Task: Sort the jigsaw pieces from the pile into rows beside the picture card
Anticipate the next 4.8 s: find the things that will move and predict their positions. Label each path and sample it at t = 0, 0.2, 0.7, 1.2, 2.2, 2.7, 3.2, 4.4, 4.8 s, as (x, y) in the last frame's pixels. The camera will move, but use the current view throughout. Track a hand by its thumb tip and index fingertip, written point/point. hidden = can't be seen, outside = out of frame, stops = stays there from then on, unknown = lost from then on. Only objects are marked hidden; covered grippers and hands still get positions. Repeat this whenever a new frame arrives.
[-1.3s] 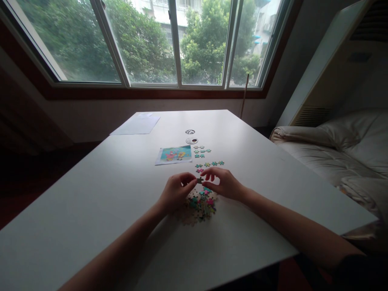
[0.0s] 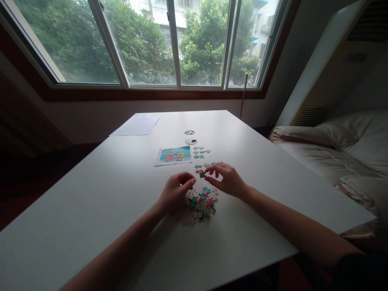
green jigsaw piece: (202, 175) (206, 170) (206, 171) (210, 152) (207, 147) stops
dark green jigsaw piece: (215, 193) (215, 193) (215, 193) (215, 193) (215, 193) (215, 193) (215, 193) (206, 187) (204, 184)
left hand: (196, 180)/(196, 183) (195, 179)/(194, 183) (195, 180)/(194, 183) (195, 180)/(194, 184) (194, 180)/(194, 183) (196, 180)/(195, 184) (194, 181)/(193, 184) (205, 188)/(204, 191) (205, 189)/(202, 192)
right hand: (207, 179)/(206, 173) (209, 174)/(210, 169) (209, 175)/(209, 169) (212, 154)/(213, 152) (207, 147)/(207, 147) (215, 189)/(211, 185) (215, 191)/(216, 187) (209, 188)/(207, 185) (209, 186)/(207, 178)

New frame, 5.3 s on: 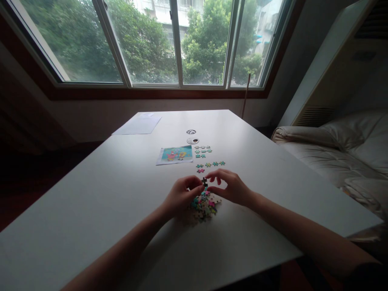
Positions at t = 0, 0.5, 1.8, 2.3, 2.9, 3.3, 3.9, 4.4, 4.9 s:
dark green jigsaw piece: (205, 182) (206, 181) (211, 173) (209, 178) (215, 150) (214, 145) stops
right hand: (209, 191)/(207, 179) (210, 189)/(208, 179) (215, 179)/(213, 170) (213, 183)/(211, 175) (216, 153)/(216, 150) (215, 147)/(215, 145) (213, 147)/(212, 146) (212, 172)/(208, 170) (212, 193)/(207, 187)

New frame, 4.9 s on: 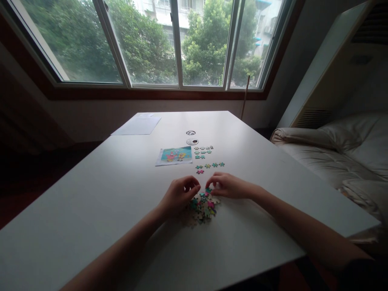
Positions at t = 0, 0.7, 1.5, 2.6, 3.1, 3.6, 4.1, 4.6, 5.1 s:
teal jigsaw piece: (208, 191) (206, 188) (204, 185) (203, 182) (212, 168) (212, 168) (211, 169) (208, 153) (209, 156)
left hand: (200, 187)/(199, 190) (199, 187)/(199, 190) (200, 186)/(200, 190) (200, 183)/(199, 187) (196, 181)/(195, 185) stops
right hand: (212, 194)/(206, 189) (209, 189)/(206, 187) (208, 185)/(206, 181) (210, 183)/(209, 183) (219, 171)/(218, 170) (218, 171)/(217, 170) (217, 172)/(217, 171) (212, 155)/(212, 155) (212, 156)/(211, 155)

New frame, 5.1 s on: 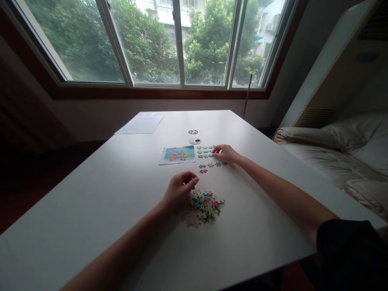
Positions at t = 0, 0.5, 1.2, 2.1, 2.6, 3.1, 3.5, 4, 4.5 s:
pink and teal jigsaw piece: (209, 194) (209, 194) (211, 193) (206, 187) (206, 182) stops
left hand: (198, 180)/(197, 183) (198, 179)/(197, 183) (199, 179)/(197, 183) (199, 179)/(198, 183) (206, 182)/(205, 186) (206, 181)/(204, 187) (204, 179)/(202, 185) stops
right hand: (214, 155)/(213, 155) (211, 167)/(209, 167) (212, 194)/(211, 192) (212, 184)/(209, 186) (211, 180)/(209, 181) (212, 180)/(210, 181) (209, 182)/(209, 181) (210, 184)/(211, 183) (211, 183)/(210, 185)

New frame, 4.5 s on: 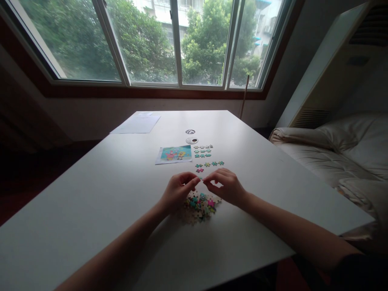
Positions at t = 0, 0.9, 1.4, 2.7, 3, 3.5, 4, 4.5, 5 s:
pink and teal jigsaw piece: (201, 179) (200, 178) (200, 178) (200, 177) (201, 178) (201, 177) (222, 161) (212, 170) (209, 170)
left hand: (200, 179)/(199, 184) (198, 179)/(199, 183) (198, 179)/(198, 183) (200, 181)/(199, 185) (200, 181)/(199, 185) (200, 182)/(199, 185) (195, 178)/(195, 182) (191, 175)/(190, 177) (190, 174)/(189, 177)
right hand: (207, 182)/(206, 184) (205, 185)/(206, 183) (204, 185)/(206, 182) (207, 179)/(207, 179) (207, 179)/(206, 178) (208, 179)/(207, 180) (223, 162)/(223, 161) (218, 170)/(216, 168) (212, 173)/(207, 172)

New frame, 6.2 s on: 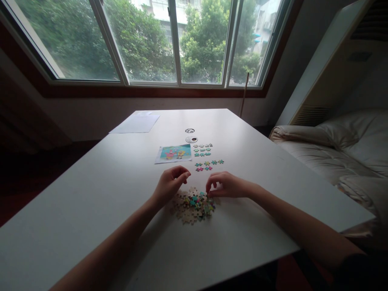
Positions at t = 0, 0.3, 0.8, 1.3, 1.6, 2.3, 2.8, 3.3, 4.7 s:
magenta jigsaw piece: (209, 195) (206, 187) (203, 185) (201, 179) (201, 179) (211, 164) (211, 165) (212, 168) (215, 168)
left hand: (190, 174)/(190, 177) (194, 178)/(194, 181) (203, 187)/(203, 191) (199, 180)/(197, 184) stops
right hand: (210, 197)/(208, 195) (207, 187)/(205, 186) (205, 185)/(203, 181) (205, 183)/(205, 180) (206, 182)/(205, 181) (217, 166)/(216, 165) (217, 167)/(215, 166) (215, 169)/(213, 168) (214, 178)/(215, 177)

